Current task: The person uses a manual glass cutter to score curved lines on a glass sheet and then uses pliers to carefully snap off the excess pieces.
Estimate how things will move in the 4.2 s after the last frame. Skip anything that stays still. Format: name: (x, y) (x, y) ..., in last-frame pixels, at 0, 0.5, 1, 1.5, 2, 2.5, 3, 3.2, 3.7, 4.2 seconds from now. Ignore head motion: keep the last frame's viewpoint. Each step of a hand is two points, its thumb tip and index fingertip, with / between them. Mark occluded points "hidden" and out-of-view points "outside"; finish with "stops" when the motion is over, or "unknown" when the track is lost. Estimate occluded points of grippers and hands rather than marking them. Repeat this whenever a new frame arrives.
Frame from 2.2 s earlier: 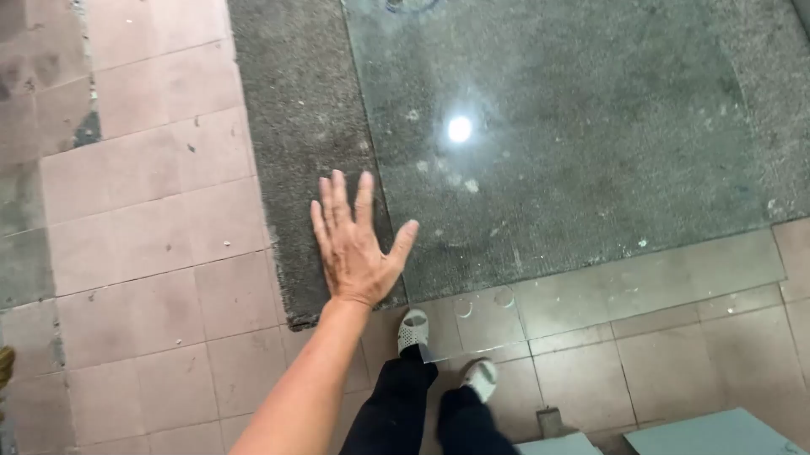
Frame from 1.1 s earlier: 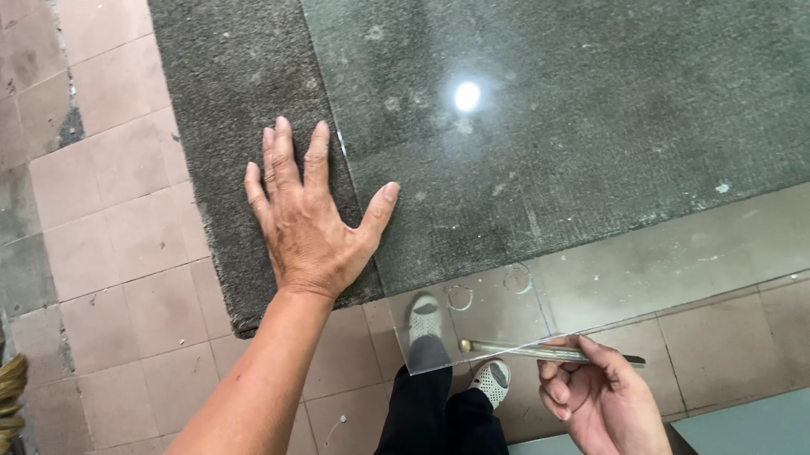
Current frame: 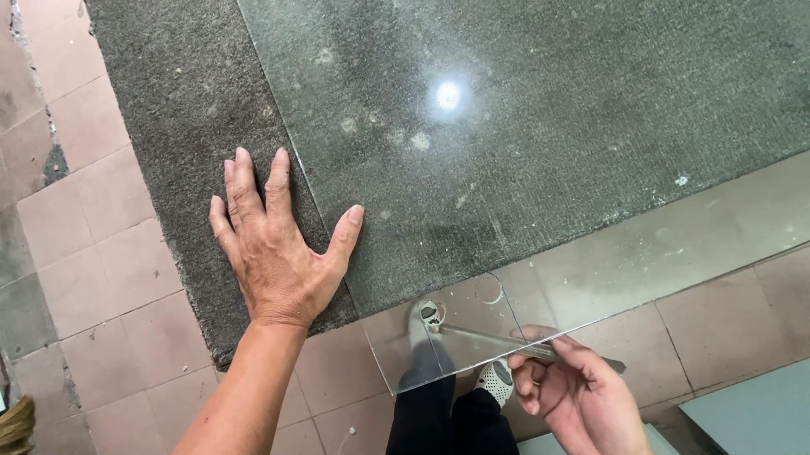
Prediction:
metal glass cutter with brass ball end: (529, 348) (610, 344) (602, 337) (595, 315) (637, 409) (602, 447) outside outside (516, 448) (492, 430)
left hand: (356, 212)/(283, 154) (361, 216)/(288, 154) (360, 213)/(289, 153) (361, 213)/(289, 152) (361, 208)/(284, 146) (366, 208)/(281, 133) (351, 163)/(305, 66) (359, 163)/(316, 69) stops
right hand: (558, 344)/(523, 337) (640, 331)/(606, 336) (635, 325)/(598, 330) (635, 316)/(587, 313) (658, 372)/(640, 397) (585, 440)/(606, 412) unknown

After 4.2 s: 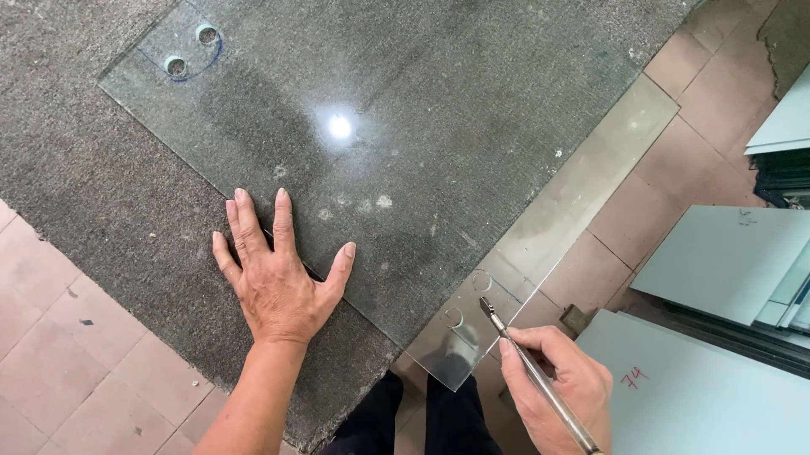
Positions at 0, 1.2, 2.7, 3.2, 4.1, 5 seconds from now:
metal glass cutter with brass ball end: (539, 378) (527, 372) (523, 374) (522, 376) (525, 380) (622, 402)
left hand: (350, 247)/(282, 195) (349, 247)/(276, 194) (349, 247)/(274, 195) (349, 247)/(273, 194) (349, 246)/(272, 195) (343, 253)/(259, 208)
right hand: (507, 345)/(509, 347) (502, 335)/(507, 360) (498, 335)/(508, 363) (496, 335)/(510, 366) (498, 340)/(515, 373) (609, 398)/(606, 397)

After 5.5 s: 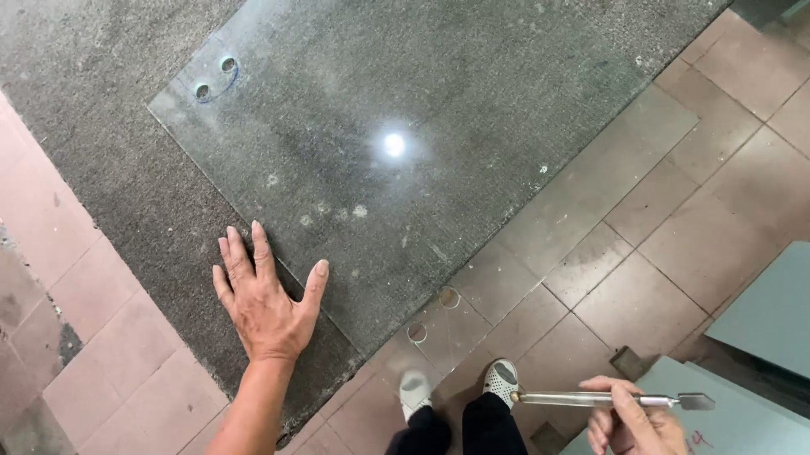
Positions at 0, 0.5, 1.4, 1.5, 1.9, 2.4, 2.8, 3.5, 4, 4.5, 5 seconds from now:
metal glass cutter with brass ball end: (613, 399) (590, 387) (583, 393) (582, 394) (554, 356) (519, 371) (509, 367) (518, 365) (516, 365) (506, 376) (508, 376)
right hand: (614, 387)/(584, 387) (589, 385)/(576, 379) unknown

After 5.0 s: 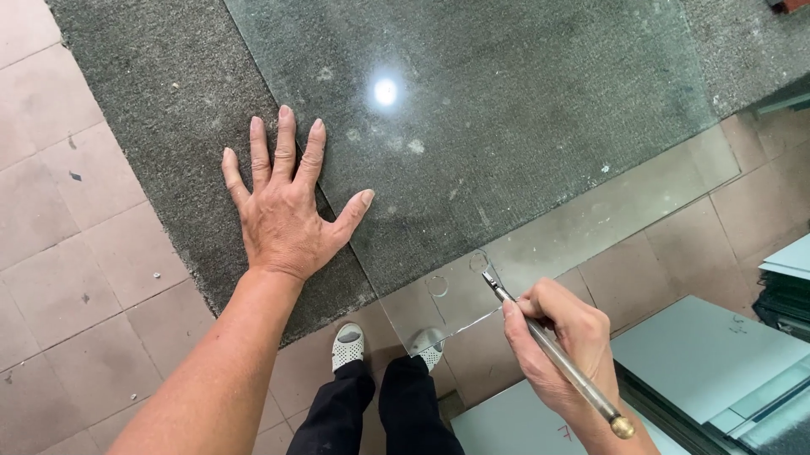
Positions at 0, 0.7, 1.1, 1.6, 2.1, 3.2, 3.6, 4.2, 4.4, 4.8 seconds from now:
metal glass cutter with brass ball end: (553, 353) (580, 406) (585, 374) (538, 313) (540, 311) (529, 299) (536, 365) (502, 331) (504, 338) (501, 331)
right hand: (508, 305)/(539, 338) (561, 400)/(554, 387) (593, 370)/(567, 361) (564, 301)/(534, 306) (565, 296)/(537, 303) (557, 296)/(533, 299) (548, 362)/(530, 356) (532, 338)/(510, 331) (530, 340)/(505, 334) (528, 336)/(504, 325)

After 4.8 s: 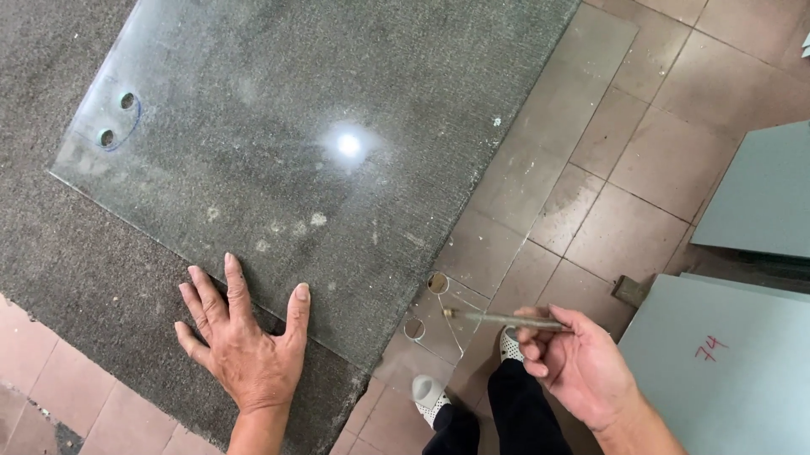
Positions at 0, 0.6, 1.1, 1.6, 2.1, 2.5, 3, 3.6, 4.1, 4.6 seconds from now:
metal glass cutter with brass ball end: (519, 321) (513, 311) (520, 331) (507, 311) (512, 319) (523, 325) (596, 379) (562, 366) (571, 351) (523, 331)
right hand: (548, 310)/(518, 314) (545, 306)/(517, 313) (550, 316)/(518, 319) (542, 311)/(512, 309) (542, 314)/(514, 314) (554, 325)/(522, 328) (619, 357)/(582, 362) (589, 340)/(551, 351) (602, 343)/(581, 356) (554, 326)/(524, 327)

